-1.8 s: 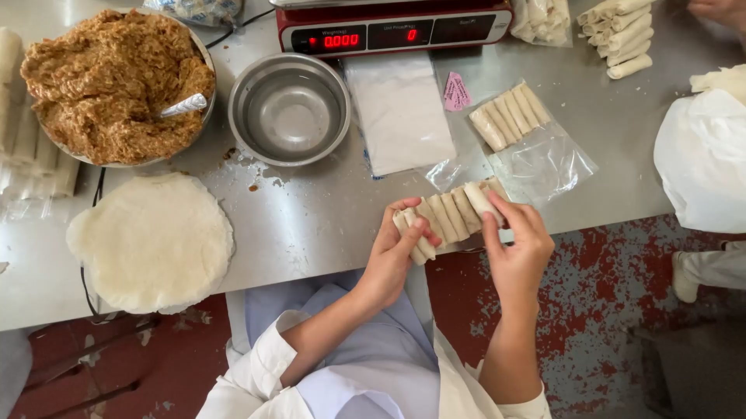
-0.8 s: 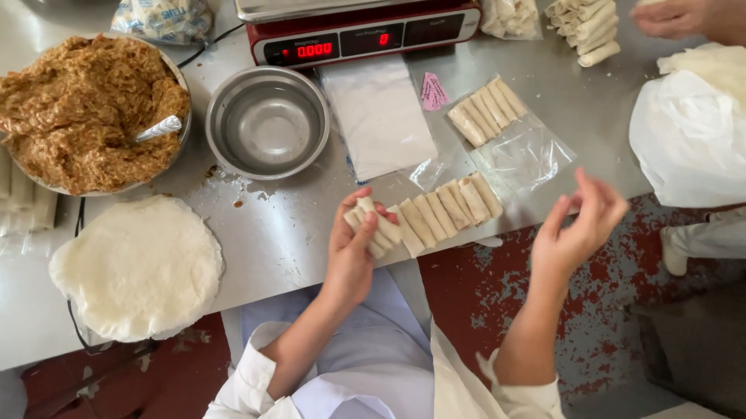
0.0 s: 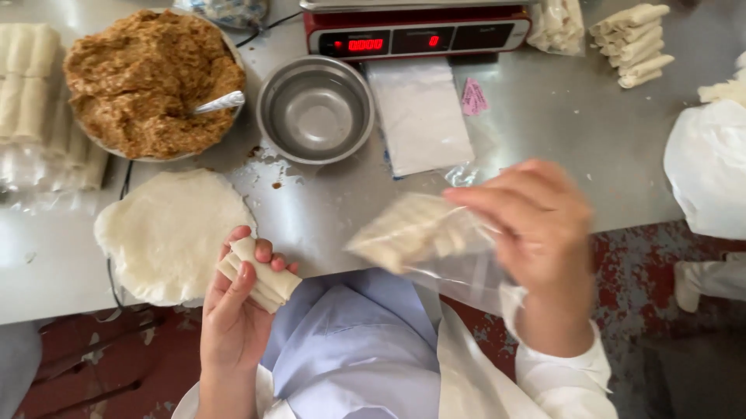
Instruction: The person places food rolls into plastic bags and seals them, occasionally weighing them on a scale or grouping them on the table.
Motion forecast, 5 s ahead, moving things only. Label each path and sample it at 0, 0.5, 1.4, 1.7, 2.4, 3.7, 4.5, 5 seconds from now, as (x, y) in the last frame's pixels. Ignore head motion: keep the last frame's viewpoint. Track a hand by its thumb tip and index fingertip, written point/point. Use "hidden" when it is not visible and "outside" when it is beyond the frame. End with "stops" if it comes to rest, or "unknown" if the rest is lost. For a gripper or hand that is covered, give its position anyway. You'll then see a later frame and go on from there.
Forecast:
clear plastic bag of spring rolls: (425, 242) (315, 240) (315, 240) (315, 240) (315, 240) (327, 252) (312, 249) (317, 245)
bunch of spring rolls: (259, 275) (351, 269) (409, 244) (405, 242) (412, 256) (347, 274) (333, 272) (341, 268)
spring roll: (504, 207) (502, 207) (435, 233) (427, 231) hidden hidden hidden hidden
left hand: (249, 265)/(246, 235) (351, 260)/(353, 233) (419, 238)/(412, 197) (413, 237)/(407, 199) (383, 271)/(398, 215) (411, 245)/(424, 238) (332, 305)/(337, 239) (341, 292)/(345, 234)
right hand: (461, 212)/(451, 194) (489, 214)/(501, 196) (431, 235)/(439, 222) (424, 235)/(424, 224) (398, 279)/(434, 223) (357, 299)/(362, 271) (350, 277)/(340, 253) (376, 259)/(355, 235)

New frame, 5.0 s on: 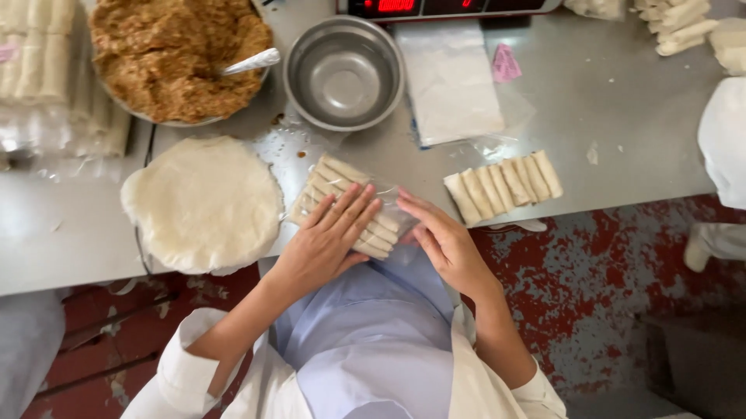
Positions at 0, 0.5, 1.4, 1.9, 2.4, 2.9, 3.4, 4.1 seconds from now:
spring roll: hidden (537, 180) (549, 185) (465, 252) (320, 254) (341, 238) (409, 230) (447, 230)
spring roll: (462, 199) (462, 199) (462, 199) (462, 199) (462, 199) (469, 198) (427, 217) (458, 221)
left hand: (376, 261)/(381, 202) (383, 279)/(380, 198) (462, 260)/(479, 248) (475, 256)/(476, 241) (313, 251)/(321, 217) (332, 226)/(332, 192) (412, 224)/(405, 182) (401, 234)/(416, 194)
right hand: (415, 226)/(394, 202) (553, 195)/(548, 183) (549, 193)/(572, 175) (492, 262)/(513, 244) (528, 199)/(530, 193) (474, 207)/(477, 196) (435, 224)/(435, 207) (452, 236)/(463, 209)

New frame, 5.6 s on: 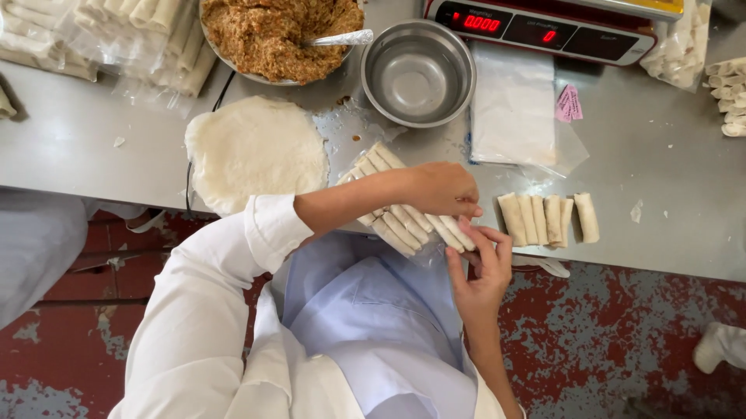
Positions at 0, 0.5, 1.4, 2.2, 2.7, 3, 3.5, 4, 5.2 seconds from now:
clear plastic bag of spring rolls: (399, 209) (396, 208) (396, 201) outside outside outside outside (470, 165) (438, 176)
left hand: (475, 210)/(462, 222) (474, 204)/(479, 212) (348, 202)/(350, 162) (348, 206)/(360, 194) (370, 205)/(384, 195) (376, 211)/(390, 205) (373, 210)/(387, 205) (375, 194)/(391, 186) (395, 214)/(414, 206)
right hand: (450, 245)/(465, 227) (446, 241)/(457, 215) (467, 235)/(480, 230) outside (627, 0)/outside outside outside (512, 140)/(486, 148) (593, 109)/(603, 108)

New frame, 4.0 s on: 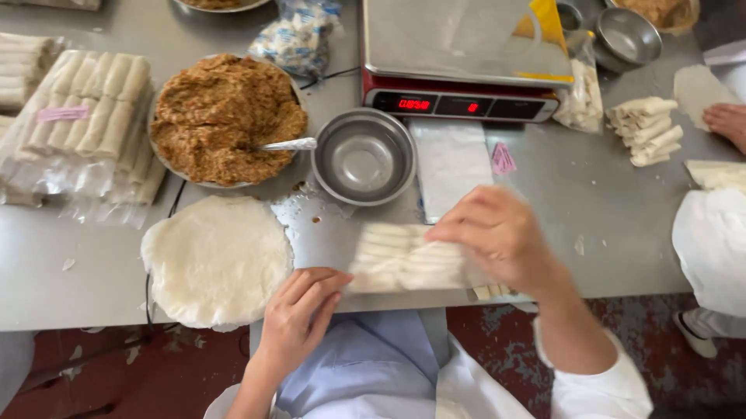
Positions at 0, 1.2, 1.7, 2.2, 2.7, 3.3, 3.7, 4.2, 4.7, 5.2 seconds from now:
clear plastic bag of spring rolls: (414, 258) (391, 260) (391, 260) (391, 260) (391, 260) (379, 266) (367, 252) (381, 271) (398, 266) (398, 266)
pink paper label: hidden (523, 159) (522, 160) (525, 162) (501, 244) (461, 301) (462, 290) (420, 293) (566, 262) (553, 260)
left hand: (333, 290)/(348, 279) (356, 304)/(373, 292) (357, 306)/(374, 293) (354, 303)/(369, 292) (430, 291)/(437, 274) (463, 293)/(454, 289) (465, 281)/(457, 273) (442, 287)/(449, 286) (426, 283)/(439, 260) (345, 299)/(351, 281)
right hand: (447, 227)/(426, 236) (522, 161)/(529, 159) (524, 164)/(526, 162) (524, 164)/(527, 161) (496, 239)/(511, 235) (460, 307)/(462, 304) (475, 321)/(468, 288) (449, 316)/(436, 285) (577, 268)/(570, 261) (589, 279)/(584, 273)

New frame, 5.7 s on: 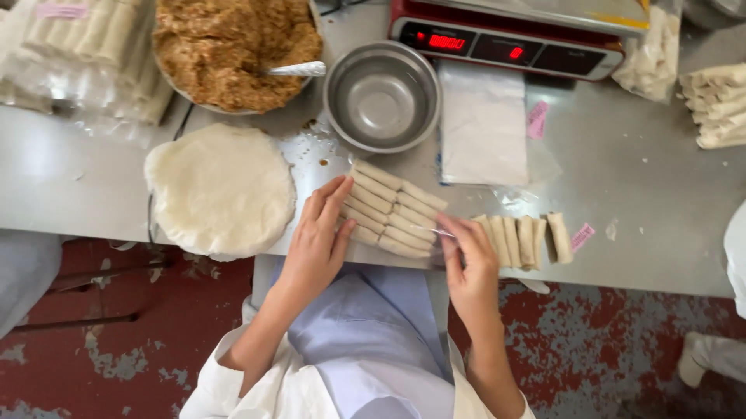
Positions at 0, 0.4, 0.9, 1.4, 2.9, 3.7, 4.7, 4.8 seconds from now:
clear plastic bag of spring rolls: (394, 213) (385, 213) (382, 212) (379, 208) (388, 206) (385, 213) stops
bunch of three spring rolls: hidden hidden hidden (410, 218) (547, 242) (629, 241) stops
left hand: (352, 219)/(352, 178) (353, 230)/(350, 187) (355, 230)/(359, 196) (373, 259)/(393, 243) (379, 256)/(398, 241) (339, 221)/(342, 189) (347, 221)/(344, 184) (347, 220)/(344, 183)
right hand: (446, 236)/(437, 216) (441, 238)/(441, 213) (426, 237)/(436, 207) (412, 239)/(426, 203) (530, 248)/(563, 231) (445, 237)/(425, 223) (406, 240)/(378, 212) (404, 241)/(374, 214)

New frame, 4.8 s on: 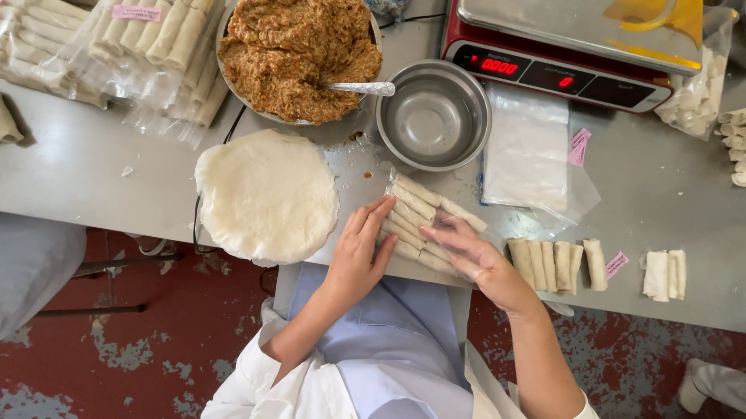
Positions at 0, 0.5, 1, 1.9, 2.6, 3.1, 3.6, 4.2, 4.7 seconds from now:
pair of spring rolls: (414, 209) (423, 217) (458, 240) (667, 222) (656, 221) stops
pair of spring rolls: hidden (537, 266) (537, 266) (537, 266) (538, 264) (568, 280) (549, 295) (557, 303) (550, 309)
spring roll: (523, 263) (523, 263) (523, 263) (523, 263) (523, 263) (536, 261) (540, 254) stops
left hand: (394, 235)/(395, 199) (392, 236)/(393, 201) (394, 238)/(396, 202) (399, 236)/(401, 204) (505, 346)/(522, 331) (528, 320)/(538, 274) (557, 299)/(560, 273) (562, 307)/(567, 279) (557, 313)/(569, 288)
right hand: (449, 260)/(422, 231) (465, 267)/(441, 237) (469, 269)/(493, 236) (661, 235)/(683, 219) (532, 270)/(548, 252) (565, 279)/(599, 266) (565, 307)/(575, 298) (591, 320)/(593, 308) (541, 316)/(578, 304)

